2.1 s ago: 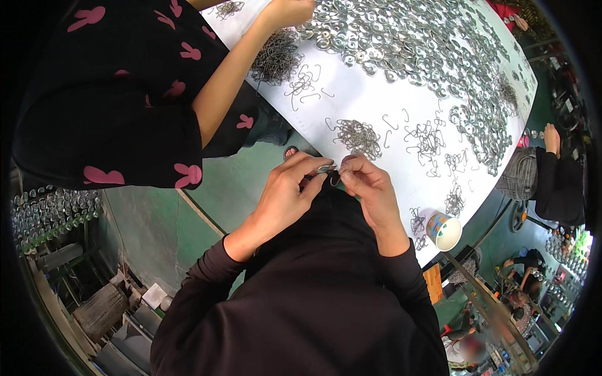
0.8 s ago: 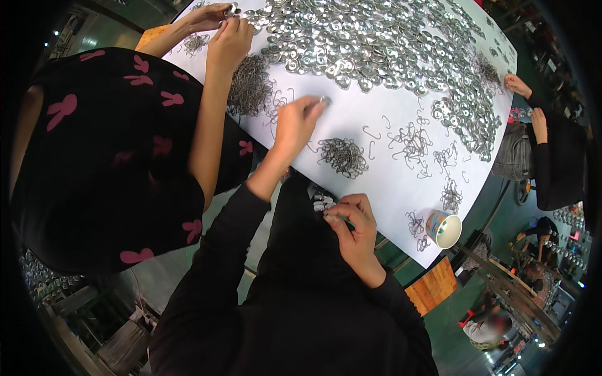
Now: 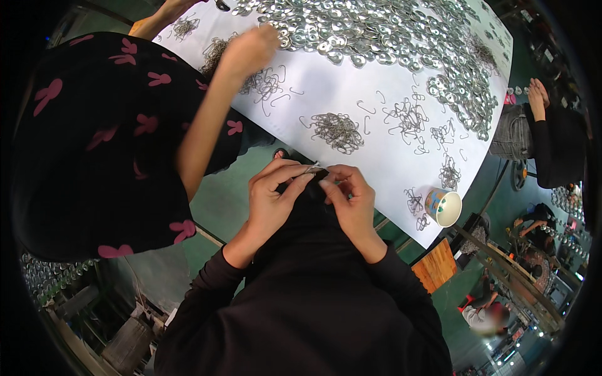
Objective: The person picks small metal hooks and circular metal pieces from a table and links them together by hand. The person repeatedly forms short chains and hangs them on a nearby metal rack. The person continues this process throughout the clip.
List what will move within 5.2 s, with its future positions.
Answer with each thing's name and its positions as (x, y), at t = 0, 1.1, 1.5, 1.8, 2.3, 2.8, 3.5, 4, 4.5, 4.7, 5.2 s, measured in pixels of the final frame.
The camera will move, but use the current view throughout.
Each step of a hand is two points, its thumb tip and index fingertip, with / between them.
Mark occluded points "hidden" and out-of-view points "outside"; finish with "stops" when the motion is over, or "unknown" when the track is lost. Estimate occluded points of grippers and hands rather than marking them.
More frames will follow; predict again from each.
chain of metal discs and hooks: (317, 174) (313, 183) (314, 178) (317, 179) (324, 184) (321, 185) (323, 183) (310, 185) (292, 186) (284, 178) (280, 171)
round metal disc: hidden hidden hidden hidden hidden (317, 155) (319, 183) hidden hidden hidden hidden
left hand: (305, 177)/(306, 168) (305, 190)/(305, 182) (303, 159)/(303, 151) (319, 56)/(312, 51) (330, 55)/(317, 46) (310, 161)/(306, 149) (311, 189)/(306, 179) (298, 196)/(292, 188) (283, 197)/(278, 189) (279, 186)/(271, 173) (277, 181)/(269, 169)
right hand: (326, 180)/(329, 175) (326, 183)/(326, 182) (325, 192)/(325, 189) (325, 204)/(327, 200) (320, 208)/(321, 202) (321, 203)/(324, 198) (322, 196)/(328, 191) (388, 131)/(387, 128) (396, 120)/(395, 116) (392, 118)/(393, 117) (286, 176)/(290, 173)

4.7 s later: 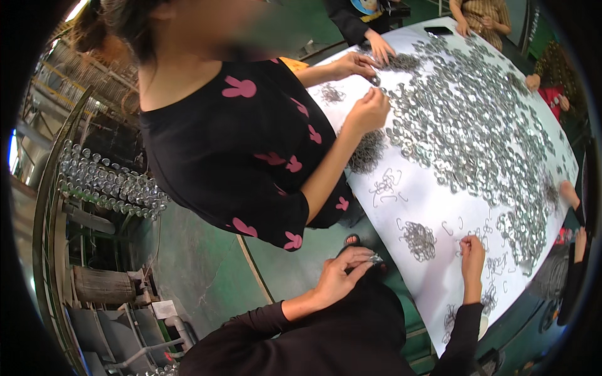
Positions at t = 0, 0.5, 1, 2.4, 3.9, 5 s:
chain of metal discs and hooks: (375, 259) (376, 253) (379, 252) (392, 265) (391, 276) (379, 274)
left hand: (369, 264)/(368, 252) (369, 259)/(369, 248) (371, 259)/(371, 246) (410, 163)/(408, 153) (385, 265)/(396, 247) (374, 279)/(387, 267)
right hand: (464, 243)/(465, 242) (378, 258)/(382, 257) (380, 254)/(383, 256) (390, 279)/(395, 276) (392, 281)/(396, 278) (448, 236)/(451, 235)

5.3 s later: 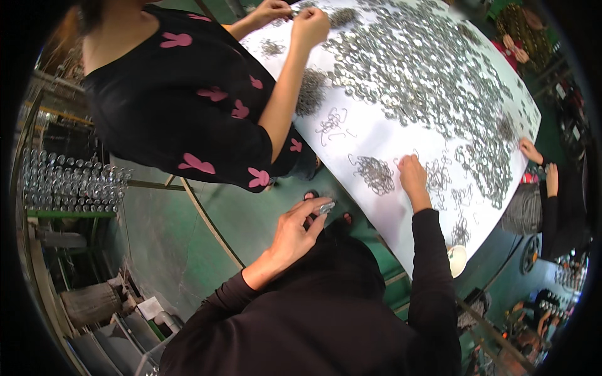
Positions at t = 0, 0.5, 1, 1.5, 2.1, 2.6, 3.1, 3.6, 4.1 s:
chain of metal discs and hooks: (325, 208) (303, 219) (268, 237) (223, 250) (195, 269) (179, 321) outside outside outside
small wire hook: (397, 162) (372, 195) (278, 235) (224, 238) hidden hidden hidden hidden hidden
left hand: (323, 216)/(328, 199) (300, 227)/(296, 212) (270, 244)/(262, 230) (227, 257)/(209, 242) (207, 277)/(176, 273) (200, 323)/(169, 338) outside outside outside
right hand: (399, 166)/(402, 165) (376, 198)/(374, 195) (284, 244)/(281, 241) (231, 246)/(230, 243) (201, 263)/(199, 264) (182, 315)/(181, 314) outside unknown

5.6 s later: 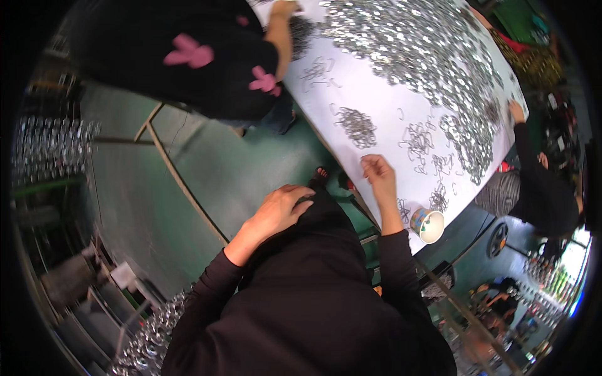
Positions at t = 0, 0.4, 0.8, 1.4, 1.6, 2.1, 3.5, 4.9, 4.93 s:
small wire hook: hidden (399, 145) (391, 138) (409, 142) (415, 137) (409, 119) hidden hidden hidden
round metal disc: hidden hidden hidden hidden hidden (398, 106) (203, 295) hidden hidden
left hand: (309, 204)/(311, 194) (345, 173)/(346, 167) (376, 91)/(379, 86) (385, 77)/(390, 71) (386, 77)/(390, 71) (392, 109)/(390, 105) (206, 291)/(204, 295) (270, 230)/(266, 226) (274, 227)/(270, 224)
right hand: (362, 164)/(362, 160) (406, 143)/(408, 145) (389, 142)/(393, 144) (413, 142)/(410, 142) (417, 140)/(414, 140) (412, 119)/(411, 120) (204, 275)/(201, 274) (238, 217)/(236, 214) (243, 213)/(242, 210)

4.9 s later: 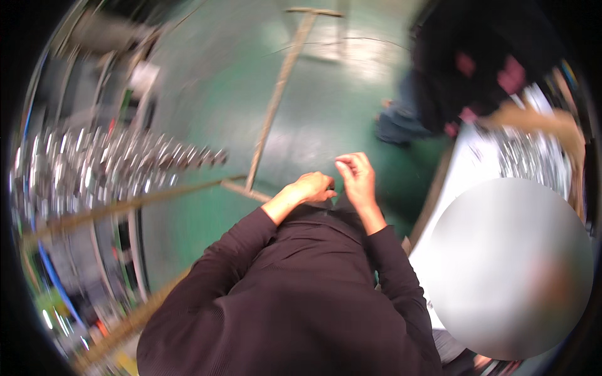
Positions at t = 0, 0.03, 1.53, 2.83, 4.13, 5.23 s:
left hand: (333, 195)/(329, 188) (338, 197)/(334, 190) (478, 215)/(478, 217) (460, 211)/(467, 213) (477, 223)/(483, 226) (482, 238)/(491, 234)
right hand: (339, 163)/(339, 159) (347, 166)/(348, 162) (469, 243)/(476, 240) (446, 282)/(448, 281) (470, 248)/(467, 250) (486, 248)/(484, 246)

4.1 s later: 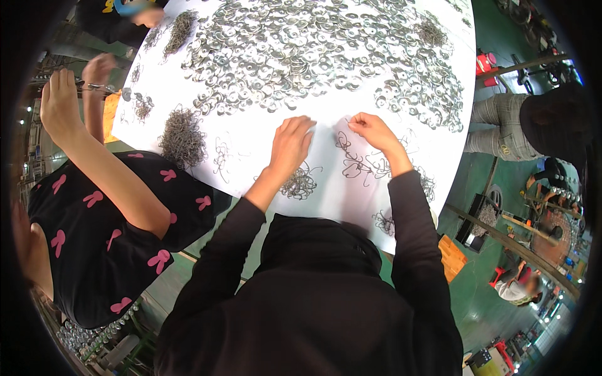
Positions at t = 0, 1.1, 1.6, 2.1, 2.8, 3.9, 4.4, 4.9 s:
short chain of metal discs and hooks: hidden (323, 136) (351, 129) (369, 135) (333, 110) (357, 122) (373, 123) (351, 122)
round metal disc: hidden hidden hidden hidden hidden hidden (346, 84) (348, 124)
left hand: (309, 133)/(313, 122) (320, 144)/(317, 122) (329, 125)/(325, 109) (333, 95)/(327, 95) (325, 120)/(324, 115) (337, 114)/(337, 108) (348, 88)/(339, 86) (345, 122)/(342, 118)
right hand: (352, 124)/(355, 128) (335, 136)/(333, 136) (360, 127)/(357, 125) (372, 137)/(374, 136) (372, 131)/(372, 126) (365, 120)/(365, 119) (379, 126)/(381, 124) (356, 129)/(360, 126)

